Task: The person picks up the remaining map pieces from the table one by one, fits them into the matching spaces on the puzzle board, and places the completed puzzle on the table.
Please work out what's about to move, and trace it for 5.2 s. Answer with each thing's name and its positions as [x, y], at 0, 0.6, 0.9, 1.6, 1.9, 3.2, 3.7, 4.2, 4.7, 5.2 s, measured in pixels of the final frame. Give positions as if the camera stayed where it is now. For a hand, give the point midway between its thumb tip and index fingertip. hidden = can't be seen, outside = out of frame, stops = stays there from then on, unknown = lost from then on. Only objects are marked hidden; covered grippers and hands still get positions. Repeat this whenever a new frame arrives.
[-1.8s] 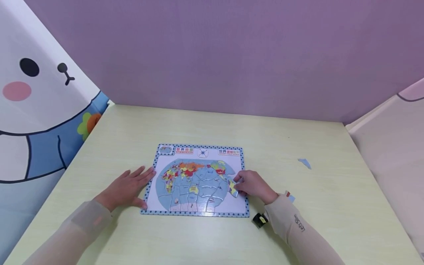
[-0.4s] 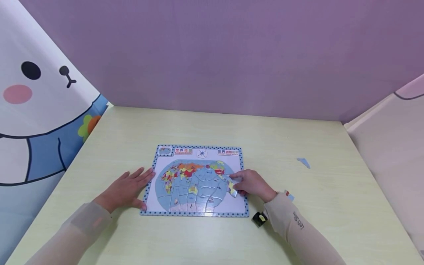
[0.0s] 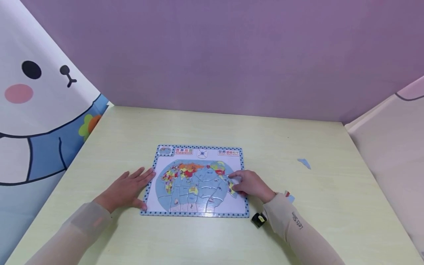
right hand: [228, 184] [231, 183] [237, 179] [250, 171] [255, 168] [282, 165] [294, 165] [304, 164] stops

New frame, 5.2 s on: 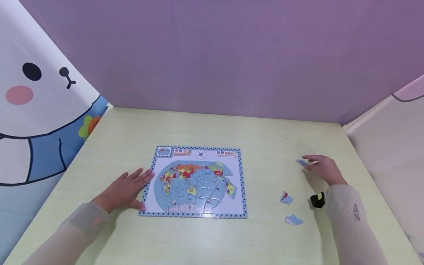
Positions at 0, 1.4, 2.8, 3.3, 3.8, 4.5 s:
light blue triangular puzzle piece: [302, 163] [302, 164] [295, 172] [283, 174] [272, 174] [252, 176]
right hand: [303, 163] [301, 166] [296, 172] [284, 172] [271, 172] [252, 174]

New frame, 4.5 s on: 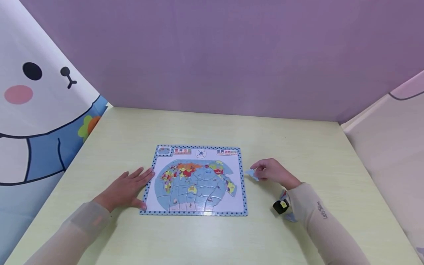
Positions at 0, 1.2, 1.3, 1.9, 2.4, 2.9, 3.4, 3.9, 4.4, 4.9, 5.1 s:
light blue triangular puzzle piece: [252, 174] [235, 176] [234, 176] [233, 175] [232, 176] stops
right hand: [252, 172] [235, 175] [235, 175] [232, 174] [232, 176] stops

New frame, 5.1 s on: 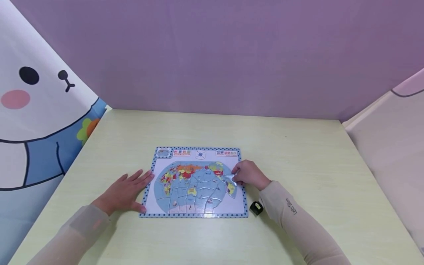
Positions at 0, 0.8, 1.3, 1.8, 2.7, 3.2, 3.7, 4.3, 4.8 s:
right hand: [230, 179] [235, 179] [243, 183] [259, 186] [282, 191] [288, 192] [290, 197] [287, 197] [286, 197]

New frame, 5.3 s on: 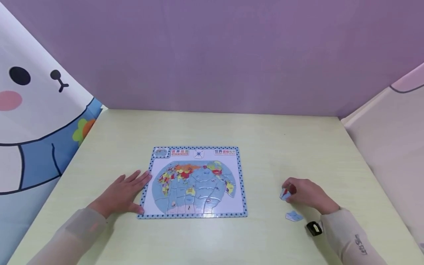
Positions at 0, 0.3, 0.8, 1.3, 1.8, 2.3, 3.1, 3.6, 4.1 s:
blue puzzle piece with red stripe: [285, 194] [284, 194] [276, 192] [266, 190] [257, 194] [246, 196] [233, 199] [228, 200] [227, 200]
right hand: [284, 196] [284, 194] [278, 189] [266, 187] [257, 190] [246, 193] [233, 197] [228, 196] [226, 198]

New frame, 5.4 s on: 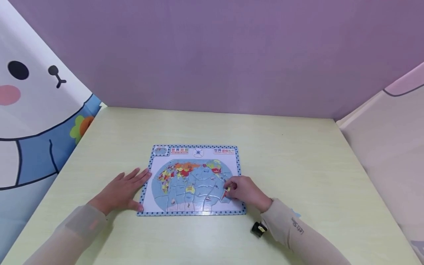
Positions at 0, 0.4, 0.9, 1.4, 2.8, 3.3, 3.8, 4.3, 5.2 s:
right hand: [223, 193] [231, 193] [240, 193] [248, 194] [268, 204] [277, 209] [283, 213] [291, 218] [292, 216]

